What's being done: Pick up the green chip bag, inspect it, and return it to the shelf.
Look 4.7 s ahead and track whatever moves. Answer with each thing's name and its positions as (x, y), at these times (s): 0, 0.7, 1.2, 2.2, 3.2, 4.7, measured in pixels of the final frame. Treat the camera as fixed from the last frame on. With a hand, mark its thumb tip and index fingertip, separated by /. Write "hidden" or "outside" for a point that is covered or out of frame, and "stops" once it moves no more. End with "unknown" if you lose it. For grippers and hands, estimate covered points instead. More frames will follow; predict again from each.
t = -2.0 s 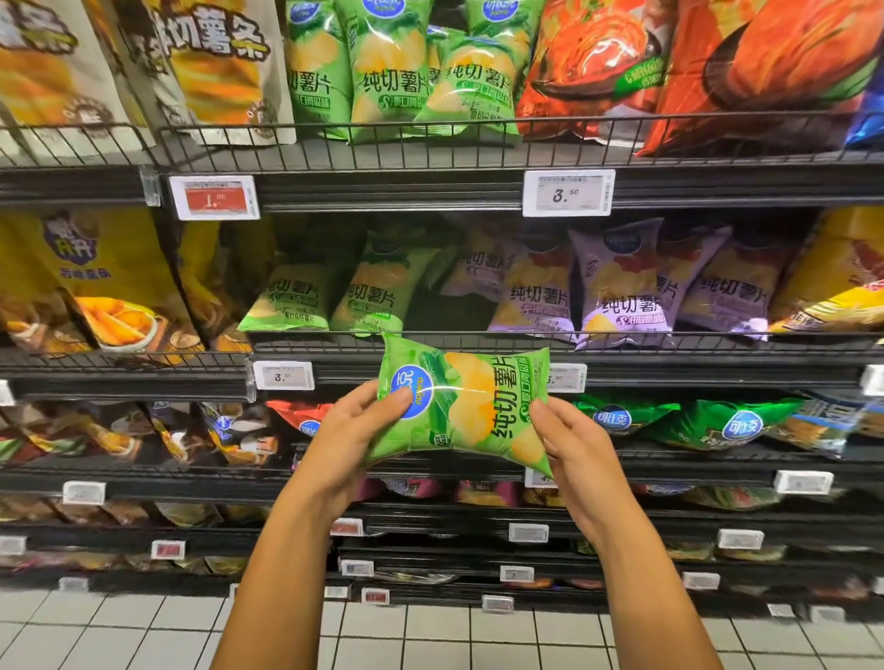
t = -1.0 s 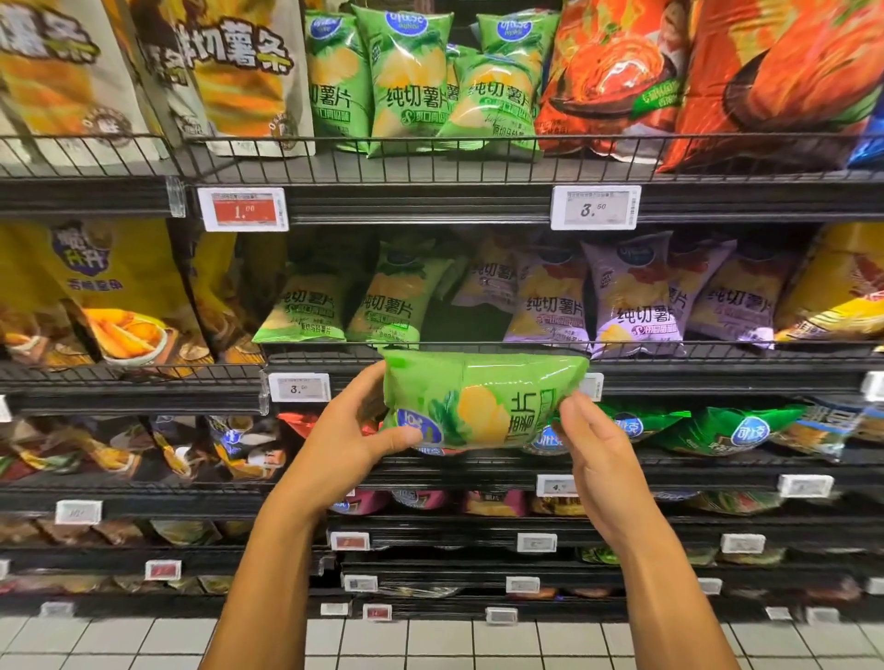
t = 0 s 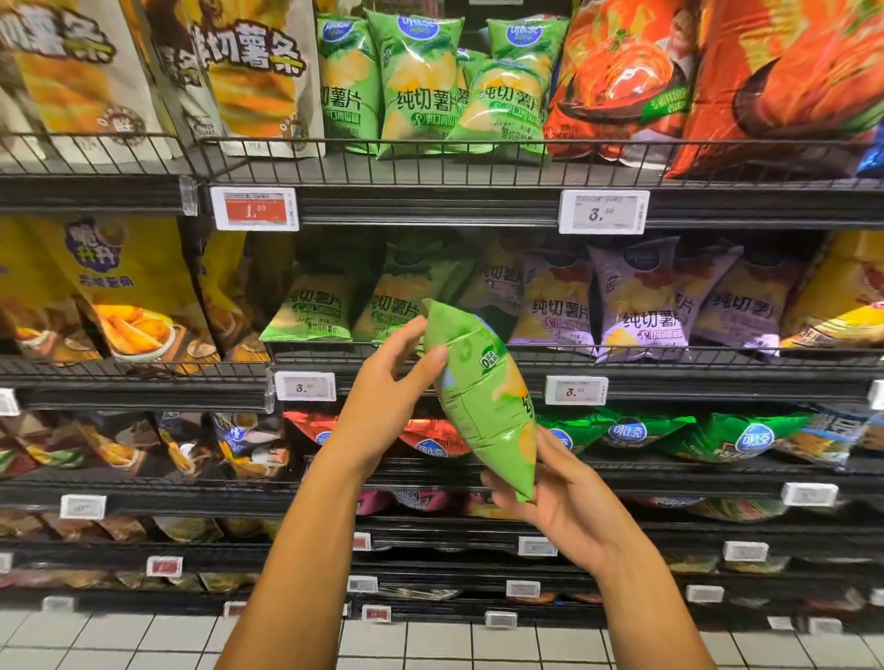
green chip bag: (482, 395) (478, 380) (466, 386) (509, 373) (486, 384) (510, 393)
left hand: (450, 348)/(441, 323) (438, 348)/(432, 329) (438, 346)/(437, 324) (473, 346)/(465, 337) (453, 346)/(466, 330) (467, 367)/(469, 350)
right hand: (526, 441)/(500, 429) (519, 450)/(552, 382) (529, 441)/(513, 416) (510, 434)/(543, 382) (523, 426)/(516, 403) (526, 433)/(509, 394)

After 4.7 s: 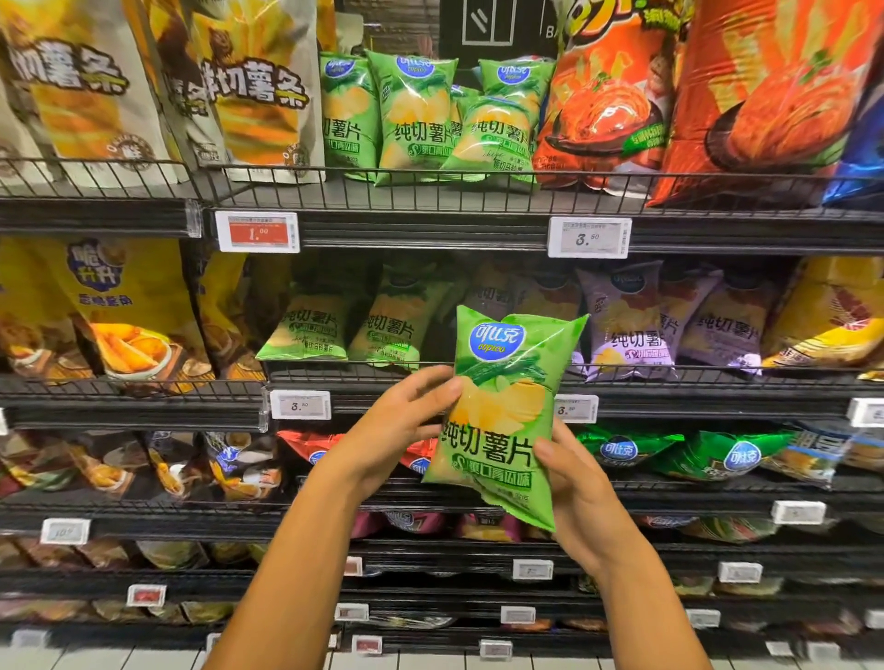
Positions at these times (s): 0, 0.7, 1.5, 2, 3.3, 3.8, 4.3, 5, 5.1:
green chip bag: (503, 410) (445, 418) (480, 313) (468, 322) (469, 319) (469, 319) hidden hidden hidden
green chip bag: (416, 117) (416, 117) (416, 117) (416, 117) (416, 117) (416, 117) (416, 117) (419, 27) (424, 22)
left hand: (461, 385)/(463, 368) (414, 400)/(422, 383) (459, 291)/(457, 301) (436, 317)/(429, 317) (431, 283)/(421, 259) (334, 116)/(344, 92) (388, 96)/(370, 111) (411, 45)/(392, 21) (414, 42)/(401, 22)
right hand: (518, 448)/(502, 411) (463, 445)/(470, 424) (502, 309)/(513, 329) (486, 324)/(504, 319) (520, 297)/(511, 263) (516, 95)/(504, 66) (448, 78)/(468, 48) (437, 25)/(447, 14) (440, 15)/(446, 13)

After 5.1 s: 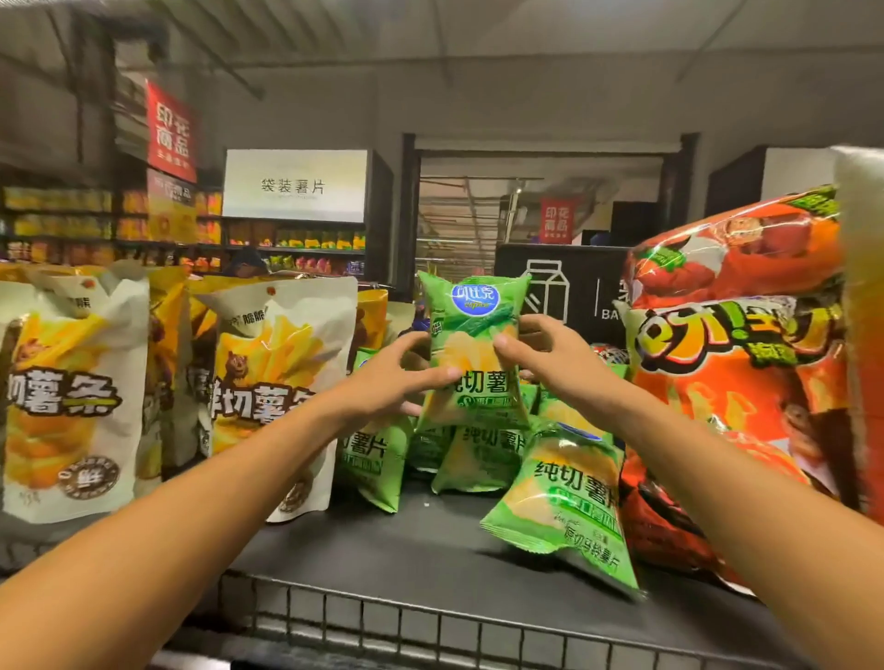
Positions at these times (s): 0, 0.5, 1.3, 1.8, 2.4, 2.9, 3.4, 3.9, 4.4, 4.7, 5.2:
green chip bag: (474, 349) (489, 345) (490, 343) (489, 345) (487, 356) (483, 353) (495, 334) (499, 317) (499, 326) (481, 316) (482, 306)
left hand: (460, 374)/(447, 341) (473, 363)/(477, 353) (473, 380)/(464, 335) (471, 385)/(464, 341) (471, 420)/(460, 347) (469, 379)/(464, 344) (481, 398)/(461, 314) (491, 388)/(469, 304) (497, 403)/(489, 330) (471, 379)/(475, 347) (465, 357)/(463, 317)
right hand: (493, 343)/(499, 331) (504, 356)/(504, 340) (499, 385)/(500, 353) (498, 385)/(503, 354) (497, 423)/(505, 347) (506, 380)/(505, 371) (500, 401)/(508, 346) (526, 357)/(516, 341) (510, 347)/(523, 331) (508, 367)/(522, 326) (484, 365)/(508, 300)

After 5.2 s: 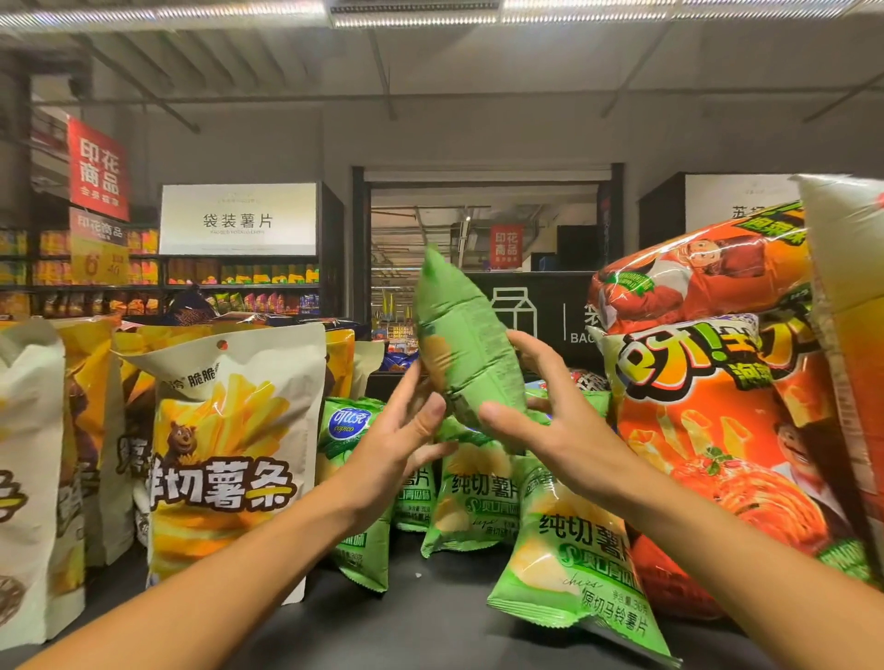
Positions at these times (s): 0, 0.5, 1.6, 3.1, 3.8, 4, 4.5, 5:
green chip bag: (470, 348) (449, 373) (478, 372) (473, 399) (456, 506) (458, 508) (464, 512) (464, 512)
left hand: (459, 408)/(444, 358) (443, 400)/(441, 361) (433, 389)/(440, 356) (456, 452)/(424, 339) (452, 513)/(416, 378) (450, 499)/(424, 374) (440, 411)/(429, 385) (445, 417)/(444, 420)
right hand: (478, 414)/(495, 338) (471, 435)/(485, 343) (511, 374)/(484, 361) (500, 410)/(521, 324) (477, 469)/(493, 370) (475, 465)/(490, 385) (559, 474)/(556, 437) (556, 509)/(543, 456)

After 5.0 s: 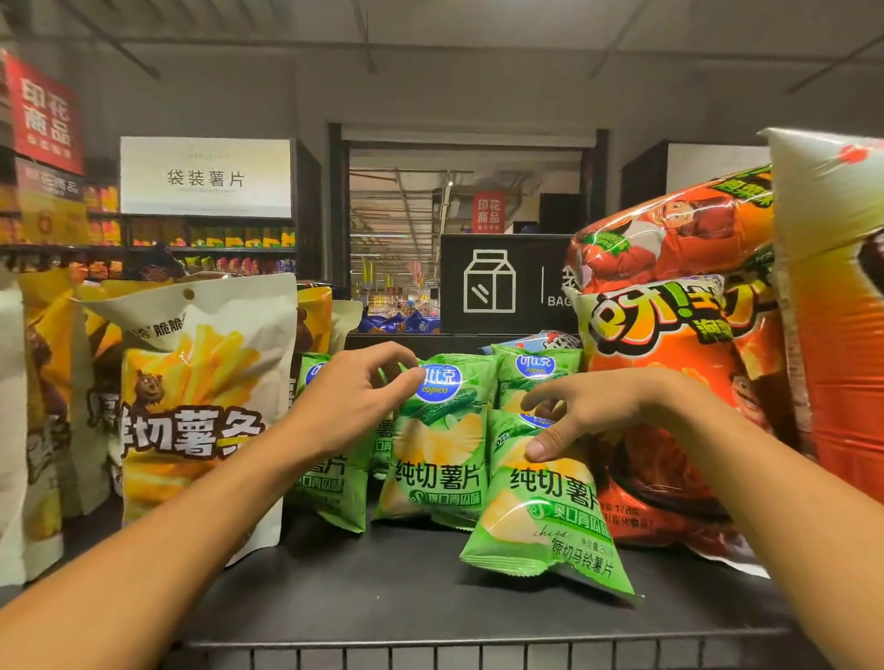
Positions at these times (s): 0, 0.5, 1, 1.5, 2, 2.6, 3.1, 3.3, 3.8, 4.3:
green chip bag: (544, 497) (566, 404) (493, 357) (474, 330) (451, 322) (456, 293) (454, 308) (458, 289) (460, 296) (450, 306)
left hand: (422, 368)/(422, 372) (416, 344)/(423, 335) (449, 381)/(461, 347) (401, 334)/(389, 284) (400, 321)/(405, 311) (402, 342)/(385, 269) (374, 312)/(399, 312) (388, 329)/(384, 288) (400, 365)/(380, 282) (394, 336)/(396, 291)
right hand: (527, 452)/(517, 409) (570, 370)/(538, 329) (505, 338)/(505, 275) (546, 286)/(526, 270) (516, 309)/(498, 324) (529, 329)/(514, 276) (502, 361)/(501, 267) (508, 343)/(518, 247) (520, 301)/(513, 279) (507, 334)/(503, 282)

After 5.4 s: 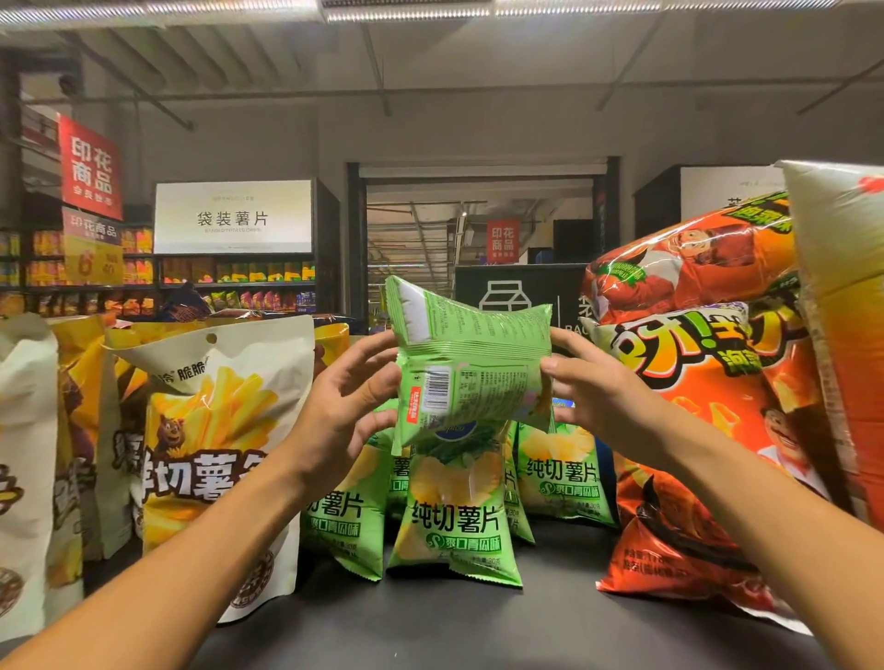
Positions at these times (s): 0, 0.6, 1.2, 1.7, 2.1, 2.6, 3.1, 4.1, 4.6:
green chip bag: (470, 365) (480, 358) (480, 358) (494, 337) (449, 331) (459, 337) (488, 356) (569, 465) (569, 513)
left hand: (408, 378)/(413, 339) (397, 372)/(416, 345) (409, 376)/(420, 341) (431, 399)/(416, 326) (429, 381)/(404, 311) (408, 373)/(415, 318) (447, 376)/(460, 371) (430, 395)/(432, 369) (393, 378)/(401, 359)
right hand: (539, 369)/(518, 337) (542, 360)/(530, 319) (545, 343)/(512, 331) (537, 350)/(528, 299) (509, 371)/(490, 308) (496, 380)/(507, 294) (517, 364)/(518, 285) (571, 420)/(569, 386) (566, 439)/(557, 414)

